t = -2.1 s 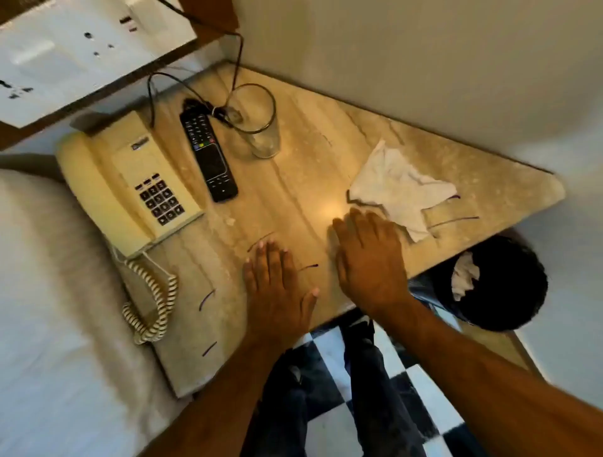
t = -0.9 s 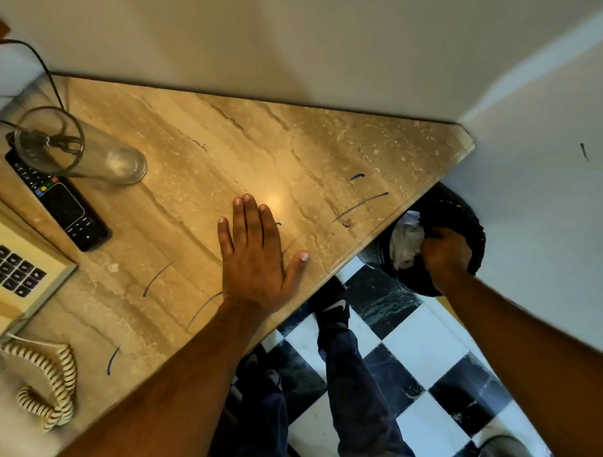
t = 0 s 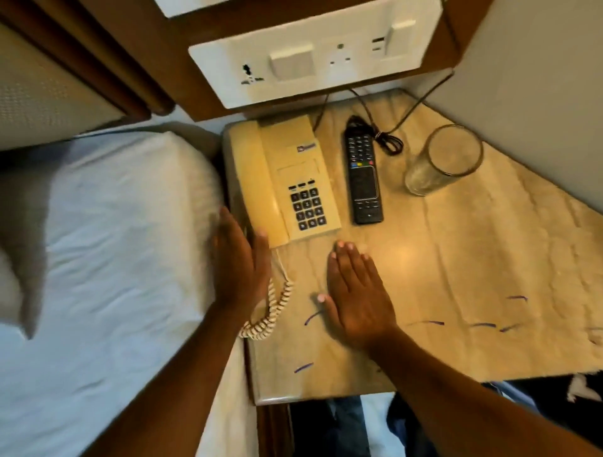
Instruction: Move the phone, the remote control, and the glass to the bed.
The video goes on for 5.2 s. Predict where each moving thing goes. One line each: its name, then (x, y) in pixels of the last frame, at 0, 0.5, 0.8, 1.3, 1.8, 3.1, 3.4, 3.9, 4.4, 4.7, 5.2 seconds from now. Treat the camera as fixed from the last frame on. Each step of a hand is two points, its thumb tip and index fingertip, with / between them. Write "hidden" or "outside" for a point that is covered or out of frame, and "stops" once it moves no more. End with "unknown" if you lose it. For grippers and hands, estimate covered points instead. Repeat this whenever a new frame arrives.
cream corded telephone: (283, 181) (293, 181) (270, 197) (106, 234) (83, 228) (112, 228) stops
black remote control: (363, 176) (363, 176) (363, 176) (363, 176) (363, 176) (91, 367) (81, 352) stops
clear drinking glass: (443, 160) (443, 160) (443, 160) (443, 160) (443, 160) (443, 160) (443, 160) (443, 160) (401, 207) (206, 327) (116, 359)
left hand: (260, 228)/(224, 213) (284, 187)/(268, 191) (259, 197)/(256, 189) (53, 235)/(70, 222) (143, 206)/(111, 183) (108, 375)/(62, 385) (108, 357)/(49, 358) (409, 203)/(378, 147) (426, 228)/(381, 184) (235, 334)/(186, 311) (146, 352)/(75, 361)
right hand: (319, 289)/(333, 252) (319, 290)/(337, 253) (320, 292)/(336, 253) (321, 295)/(338, 252) (321, 291)/(336, 250) (280, 280)/(303, 243) (283, 280)/(303, 242) (393, 257)/(419, 223) (393, 257)/(414, 221) (343, 275)/(364, 237) (283, 274)/(314, 235)

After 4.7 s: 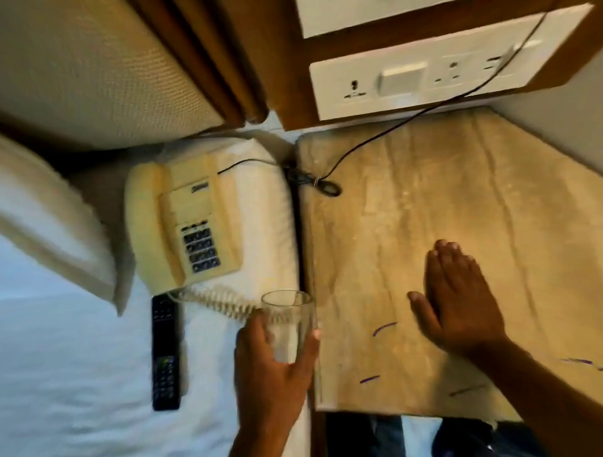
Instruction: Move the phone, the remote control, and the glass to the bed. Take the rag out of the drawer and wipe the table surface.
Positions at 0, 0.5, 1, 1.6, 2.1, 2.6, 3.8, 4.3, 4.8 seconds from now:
clear drinking glass: (286, 325) (198, 344) (191, 350) stops
red rag: hidden hidden hidden hidden hidden (426, 425) (542, 357) (501, 332) (501, 332)
wooden drawer: hidden hidden hidden hidden (441, 405) (445, 452) outside outside (445, 422)
left hand: (318, 335)/(266, 308) (224, 342)/(162, 342) (395, 337)/(367, 294) (401, 338)/(368, 288) (399, 338)/(369, 288) (401, 339)/(369, 290) (394, 334)/(368, 292) stops
right hand: (415, 289)/(436, 252) (353, 282)/(385, 246) (441, 331)/(468, 287) (436, 424)/(442, 419) (438, 421)/(435, 410) outside outside unknown

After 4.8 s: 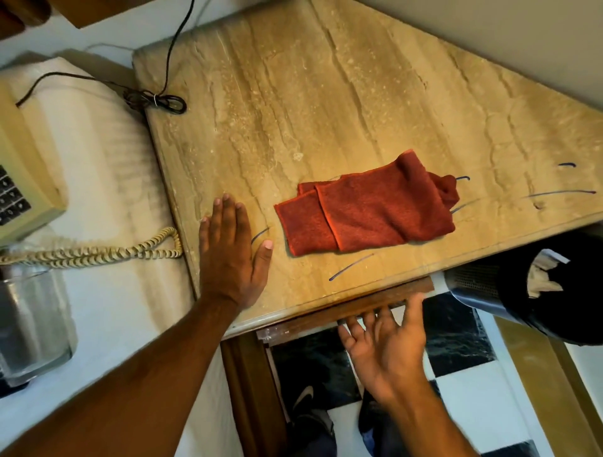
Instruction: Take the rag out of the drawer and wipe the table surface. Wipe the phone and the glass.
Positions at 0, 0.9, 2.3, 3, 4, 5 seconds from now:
cream corded telephone: (24, 179) (24, 179) (24, 179) (24, 179) (24, 179) (138, 173)
red rag: (369, 207) (292, 234) (463, 223) (511, 197) (305, 226) (212, 117)
wooden drawer: (344, 313) (355, 304) (355, 304) (355, 304) (355, 304) hidden
left hand: (266, 239)/(237, 204) (221, 165)/(211, 137) (368, 192)/(348, 157) (376, 200)/(359, 161) (177, 181)/(181, 167) outside/(36, 127)
right hand: (417, 289)/(371, 286) (251, 258)/(253, 224) (432, 248)/(428, 208) (483, 199)/(497, 168) (268, 264)/(256, 224) (198, 96)/(183, 30)

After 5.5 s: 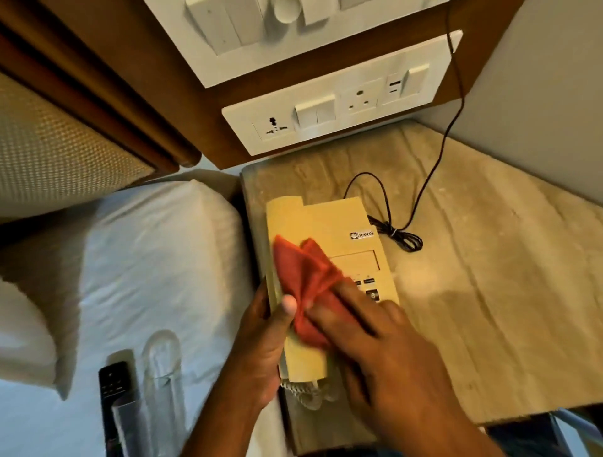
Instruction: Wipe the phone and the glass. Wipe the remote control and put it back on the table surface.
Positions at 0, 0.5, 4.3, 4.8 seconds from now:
cream corded telephone: (330, 278) (313, 292) (311, 229) (311, 229)
black remote control: (115, 405) (115, 405) (167, 420) (310, 337)
red rag: (316, 287) (374, 294) (217, 426) (418, 371)
left hand: (306, 297)/(302, 267) (300, 312)/(295, 276) (166, 417)/(171, 408) unknown
right hand: (333, 348)/(304, 292) (374, 282)/(371, 241) (217, 429)/(204, 397) unknown

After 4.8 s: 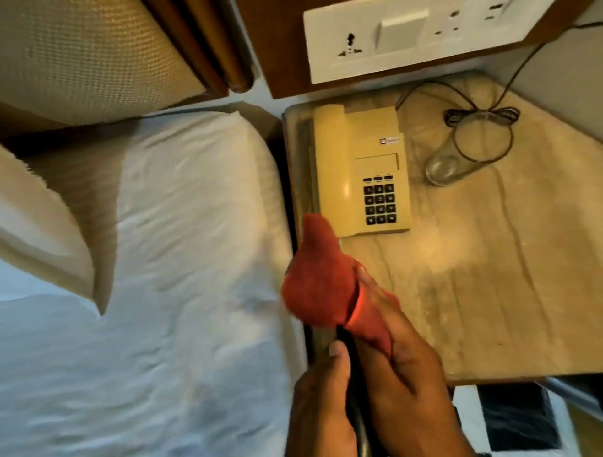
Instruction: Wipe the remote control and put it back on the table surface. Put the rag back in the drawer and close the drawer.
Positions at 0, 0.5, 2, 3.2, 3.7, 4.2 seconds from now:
black remote control: (342, 283) (463, 230) (505, 166) stops
red rag: (472, 315) outside (601, 309) outside (428, 397) (424, 411)
wooden drawer: hidden hidden (460, 386) (447, 417) (449, 419) (447, 430)

